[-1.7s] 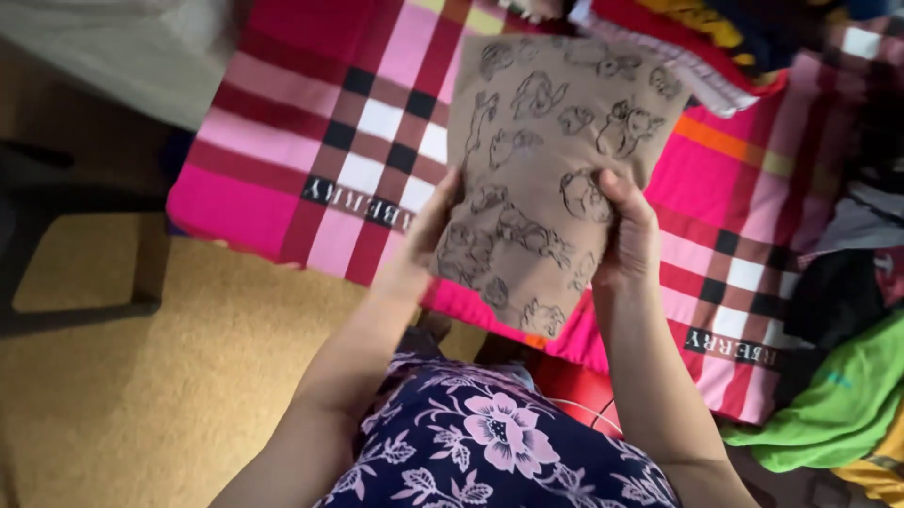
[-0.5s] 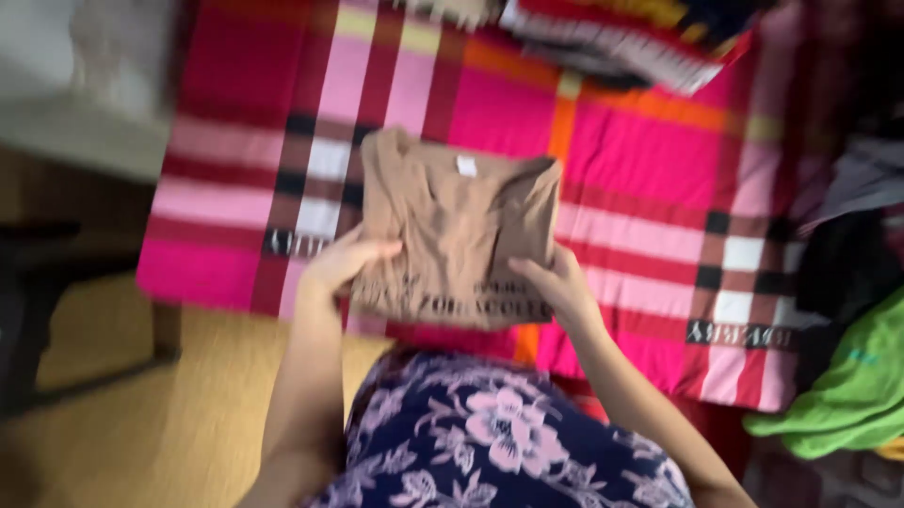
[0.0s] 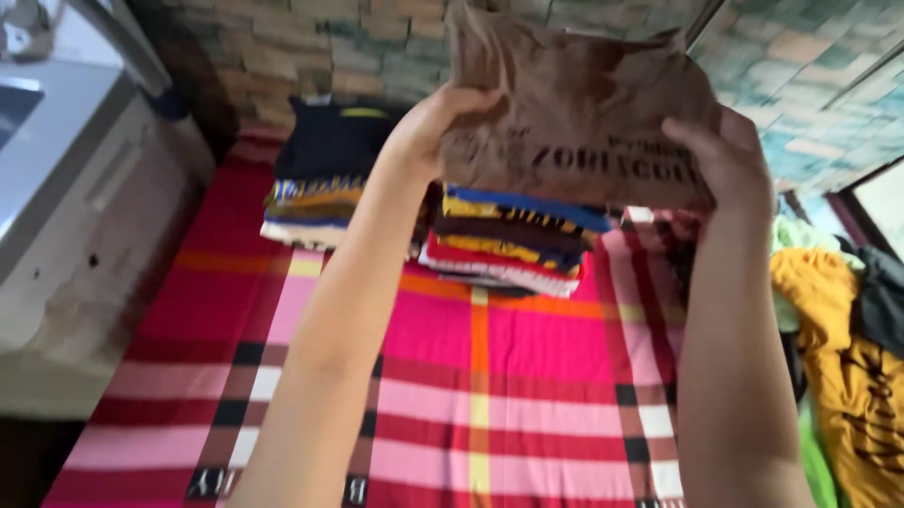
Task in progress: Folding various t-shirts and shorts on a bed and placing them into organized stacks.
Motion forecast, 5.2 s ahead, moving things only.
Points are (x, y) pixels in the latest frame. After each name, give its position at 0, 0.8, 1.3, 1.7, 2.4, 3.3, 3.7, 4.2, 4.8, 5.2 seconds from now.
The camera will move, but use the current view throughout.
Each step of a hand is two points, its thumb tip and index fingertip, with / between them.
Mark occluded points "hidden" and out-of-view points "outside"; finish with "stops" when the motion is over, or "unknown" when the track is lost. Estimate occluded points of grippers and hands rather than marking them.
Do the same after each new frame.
brown printed t-shirt: (579, 113) hidden hidden (527, 109) hidden hidden hidden hidden hidden hidden
black t-shirt with pink and white print: (879, 299) (879, 299) (879, 299) outside (748, 406) (515, 424) (498, 487) (498, 480) (496, 437) (475, 445)
left hand: (484, 100)/(493, 89) (521, 343)/(520, 334) (762, 428)/(762, 417) (796, 388)/(796, 378) (588, 336)/(604, 341) (344, 399)/(355, 378) (427, 420)/(404, 391) (439, 382)/(415, 340) (395, 404)/(360, 370) (314, 471)/(316, 455)
right hand: (664, 132)/(667, 109) (633, 351)/(627, 339) (817, 434)/(815, 420) outside (605, 474)/(610, 467) (537, 466)/(532, 450) (544, 453)/(563, 420) (569, 434)/(587, 409) (534, 424)/(534, 421) (532, 488)/(528, 462)

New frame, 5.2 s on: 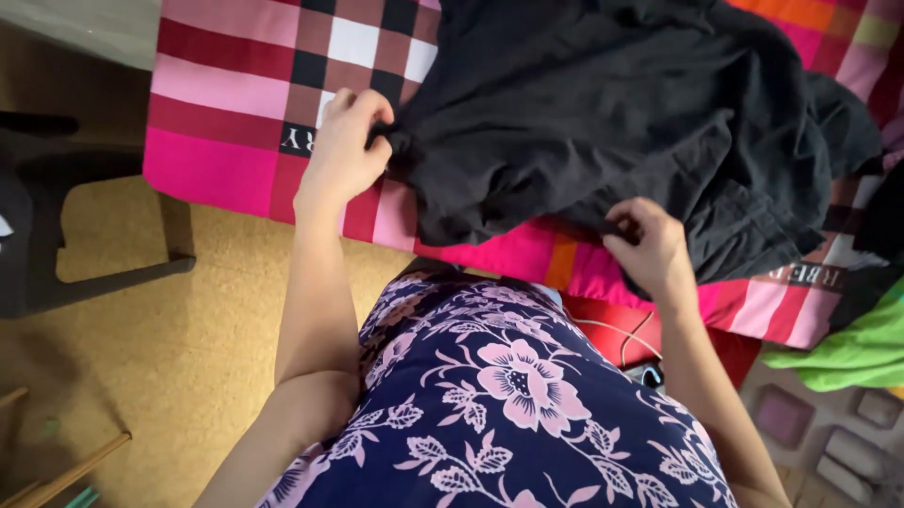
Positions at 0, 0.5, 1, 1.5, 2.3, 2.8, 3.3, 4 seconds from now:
black t-shirt with pink and white print: (614, 120) (641, 145) (651, 140) (654, 117) (619, 124) (632, 119) (622, 102) (565, 156)
left hand: (384, 140)/(389, 120) (439, 180)/(450, 156) (427, 81)/(403, 108) (411, 55)/(417, 79) (371, 81)/(363, 29) (448, 129)/(447, 71) (359, 83)/(372, 82) (394, 42)/(369, 17)
right hand: (605, 241)/(612, 216) (609, 230)/(609, 213) (573, 210)/(598, 179) (671, 175)/(683, 174) (693, 215)/(693, 215) (682, 154)/(679, 138) (636, 161)/(646, 151) (620, 123)/(621, 116)

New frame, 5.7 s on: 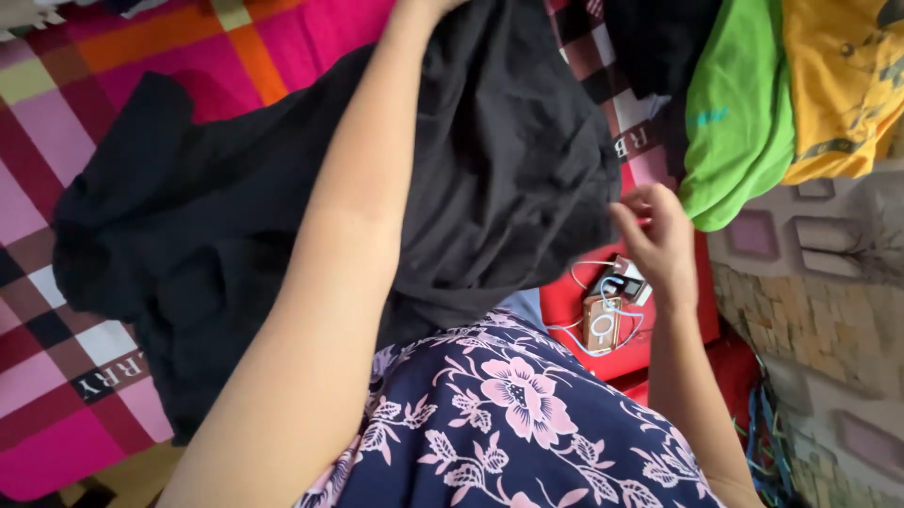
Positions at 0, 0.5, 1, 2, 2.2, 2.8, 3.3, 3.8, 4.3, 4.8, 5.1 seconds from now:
black t-shirt with pink and white print: (410, 205) (427, 190) (305, 171) (421, 146) (419, 155) (396, 142) (334, 140) (378, 112) (376, 90) (379, 157) (381, 145)
right hand: (611, 208)/(625, 201) (642, 232)/(655, 233) (532, 129)/(546, 79) outside outside (281, 56)/(234, 18) (373, 260)/(338, 256) (398, 139)/(409, 120) (394, 167)/(392, 113) (274, 107)/(258, 95) (271, 76)/(271, 56)

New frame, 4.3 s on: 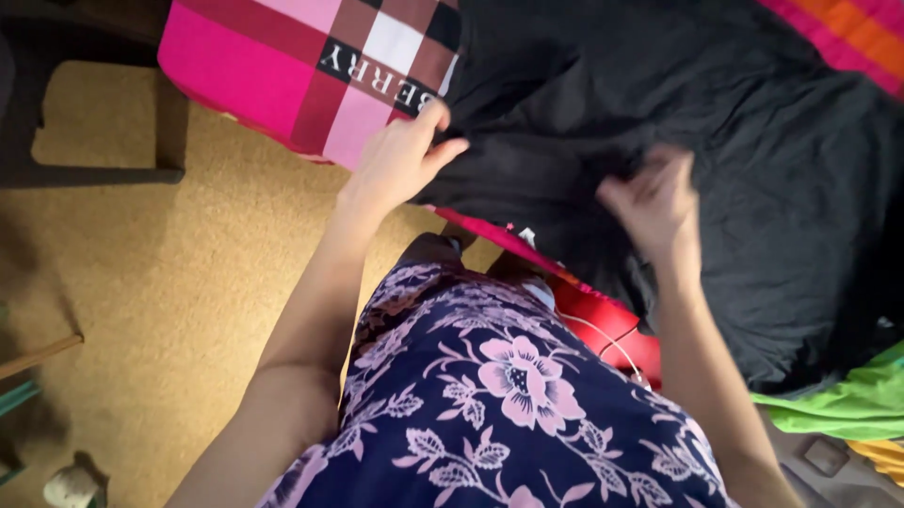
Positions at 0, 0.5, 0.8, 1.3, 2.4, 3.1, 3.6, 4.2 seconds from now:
black t-shirt with pink and white print: (692, 134) (652, 179) (640, 169) (677, 178) (719, 185) (691, 127) (484, 51) (571, 63)
left hand: (464, 145)/(442, 124) (470, 196)/(448, 147) (445, 188)/(435, 168) (573, 163)/(571, 166) (509, 142)/(524, 82) (472, 165)/(464, 162) (290, 51)/(255, 21) (503, 152)/(504, 73)
right hand: (607, 187)/(652, 153) (605, 67)/(608, 48) (595, 39)/(609, 26) (616, 96)/(629, 69) (613, 209)/(637, 162) outside unknown

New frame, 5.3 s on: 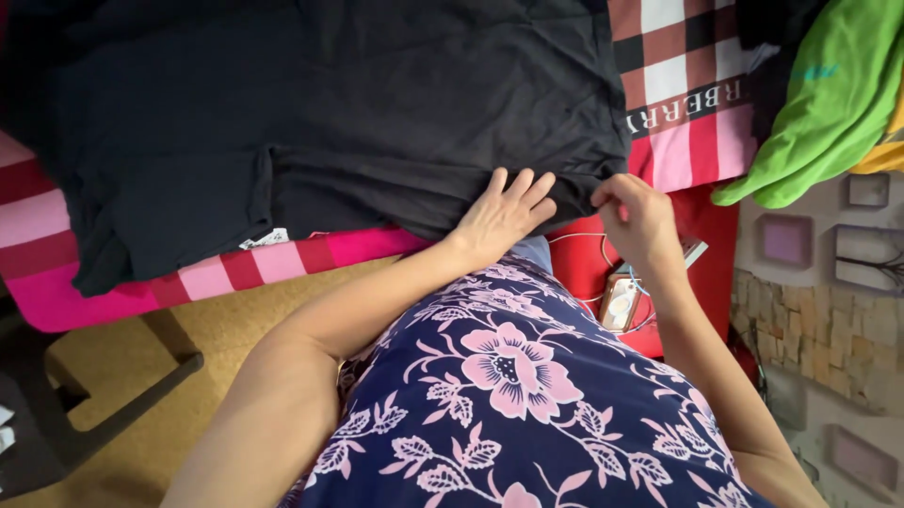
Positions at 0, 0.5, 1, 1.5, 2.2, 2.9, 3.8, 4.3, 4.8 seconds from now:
black t-shirt with pink and white print: (339, 120) (332, 113) (327, 115) (316, 120) (334, 100) (346, 74) (363, 58) (351, 74) (365, 70)
left hand: (523, 220)/(542, 203) (564, 174)/(562, 171) (469, 195)/(466, 153) (341, 203)/(332, 177) (259, 82)/(261, 78) (579, 65)/(564, 46) (623, 49)/(625, 33) (514, 40)/(501, 43) (335, 81)/(326, 83)
right hand: (607, 206)/(596, 198) (613, 162)/(595, 166) (620, 107)/(617, 93) (622, 115)/(620, 103) (643, 33)/(655, 30) (634, 103)/(644, 116) (643, 138)/(654, 150) (642, 64)/(641, 48) (647, 15)/(649, 13)

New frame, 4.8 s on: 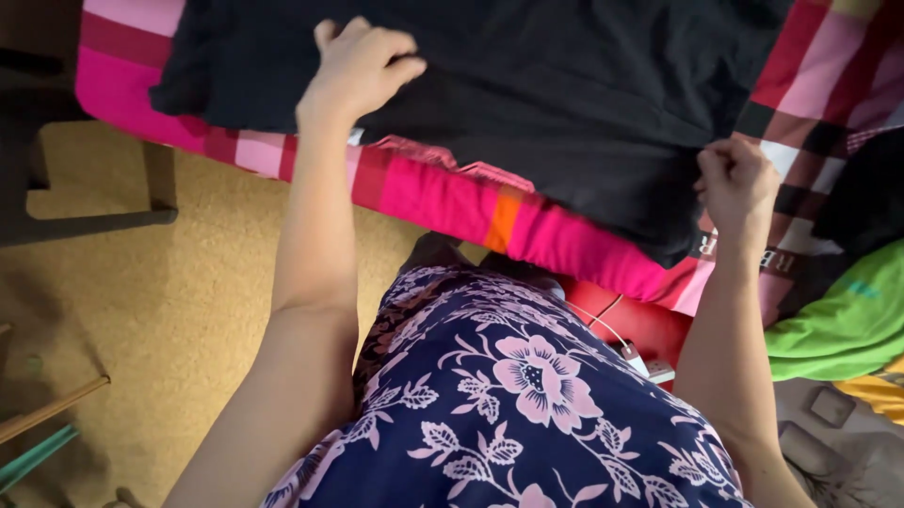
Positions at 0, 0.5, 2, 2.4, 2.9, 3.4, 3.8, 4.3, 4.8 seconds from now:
black t-shirt with pink and white print: (466, 85) (502, 89) (502, 89) (482, 116) (489, 145) (464, 150) (462, 154) (465, 131) (452, 162)
left hand: (418, 71)/(407, 68) (501, 179)/(506, 98) (486, 49)/(487, 11) (521, 34)/outside (411, 76)/(397, 23) (551, 154)/(541, 134) (547, 189)/(550, 109) (307, 77)/(321, 72) (225, 29)/(287, 65)
right hand: (702, 152)/(704, 150) (607, 180)/(628, 140) (733, 125)/(739, 114) (777, 86)/(781, 59) (772, 209)/(772, 194) (614, 157)/(607, 134) (670, 180)/(717, 144) outside/(457, 16) (385, 111)/(365, 95)

